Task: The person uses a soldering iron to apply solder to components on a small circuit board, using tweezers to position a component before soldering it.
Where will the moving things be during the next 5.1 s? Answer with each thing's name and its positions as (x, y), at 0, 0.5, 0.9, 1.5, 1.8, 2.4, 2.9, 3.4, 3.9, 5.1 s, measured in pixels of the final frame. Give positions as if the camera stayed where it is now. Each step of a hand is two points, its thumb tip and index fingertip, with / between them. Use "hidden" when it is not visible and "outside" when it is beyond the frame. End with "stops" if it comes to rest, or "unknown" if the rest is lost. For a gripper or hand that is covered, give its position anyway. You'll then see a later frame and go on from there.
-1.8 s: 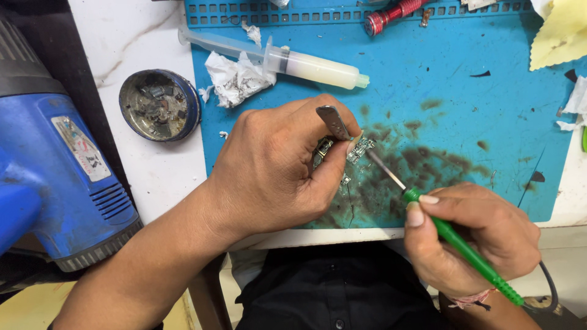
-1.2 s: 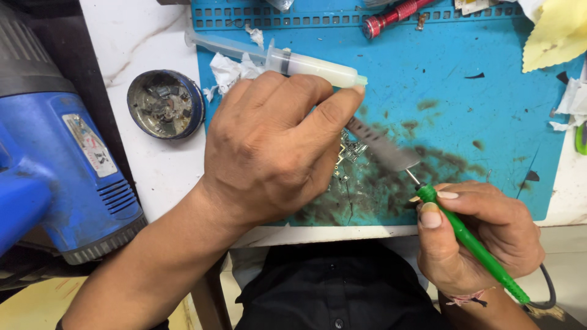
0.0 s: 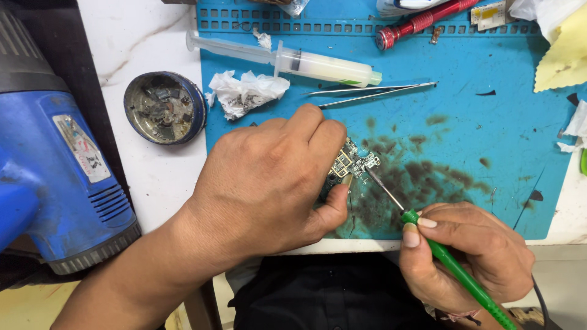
green soldering iron: (438, 251) (436, 252) (440, 250) (444, 245) (439, 250) (446, 247) (453, 251) (428, 255) stops
right hand: (414, 217)/(437, 217) (409, 217)/(431, 219) (410, 218)/(433, 218) (415, 215)/(437, 216) (412, 218)/(436, 218) (416, 215)/(440, 216) (430, 218)/(452, 219) (399, 223)/(422, 222) (398, 222)/(420, 222) (403, 219)/(423, 222)

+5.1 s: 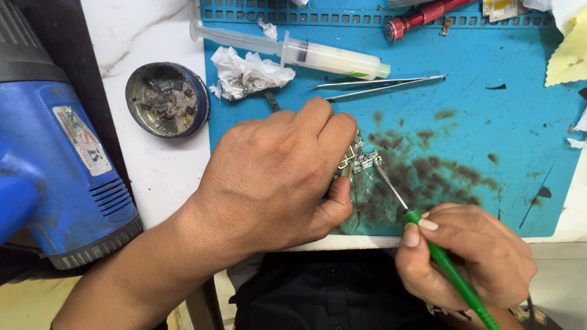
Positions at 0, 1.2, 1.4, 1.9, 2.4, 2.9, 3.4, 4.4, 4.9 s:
green soldering iron: (437, 252) (431, 255) (425, 256) (429, 255) (431, 254) (424, 257) stops

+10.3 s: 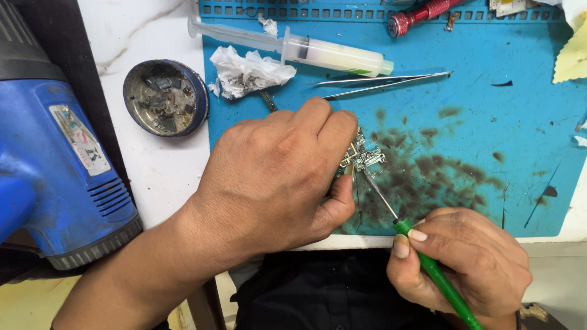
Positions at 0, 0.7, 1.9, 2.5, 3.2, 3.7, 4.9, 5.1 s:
green soldering iron: (426, 261) (427, 258) (425, 262) (427, 260) (428, 261) (427, 260) (447, 256) (455, 234)
right hand: (401, 225)/(421, 227) (402, 224)/(423, 227) (403, 226)/(424, 228) (403, 226)/(424, 228) (404, 227)/(424, 229) (403, 226)/(424, 227) (421, 229)/(448, 224) (438, 207)/(453, 200)

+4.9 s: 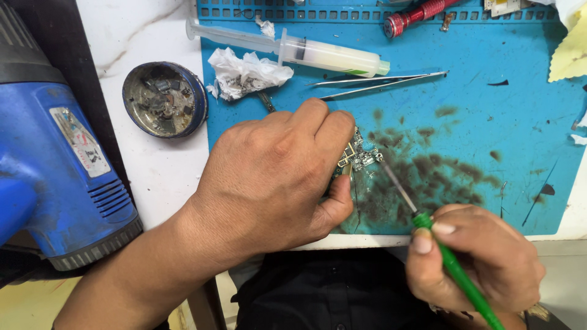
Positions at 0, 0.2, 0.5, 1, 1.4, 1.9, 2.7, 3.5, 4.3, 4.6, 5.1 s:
green soldering iron: (446, 255) (454, 233) (436, 247) (440, 267) (426, 260) stops
right hand: (419, 227)/(447, 223) (437, 206)/(451, 199) (421, 223)/(433, 219) (418, 234)/(446, 227) (398, 225)/(423, 224) (399, 225)/(423, 224) (399, 224)/(425, 223) stops

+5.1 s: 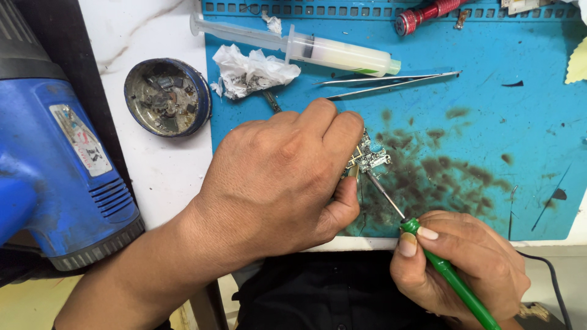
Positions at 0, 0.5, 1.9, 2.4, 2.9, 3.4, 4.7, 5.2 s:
green soldering iron: (436, 260) (436, 261) (438, 263) (437, 261) (439, 261) (455, 266) (441, 292) outside
small circuit board: (355, 159) (356, 159) (356, 159) (356, 159) (356, 159) (336, 162) stops
left hand: (345, 181)/(334, 147) (346, 181)/(336, 147) (346, 181)/(335, 147) (347, 181)/(335, 145) (347, 180)/(338, 144) (237, 141)/(199, 102) (320, 209)/(308, 165) (315, 211)/(307, 166)
right hand: (410, 225)/(438, 226) (410, 225)/(438, 226) (409, 226)/(439, 228) (410, 225)/(440, 227) (412, 228)/(443, 228) (431, 240)/(462, 234) (415, 252)/(439, 259) outside

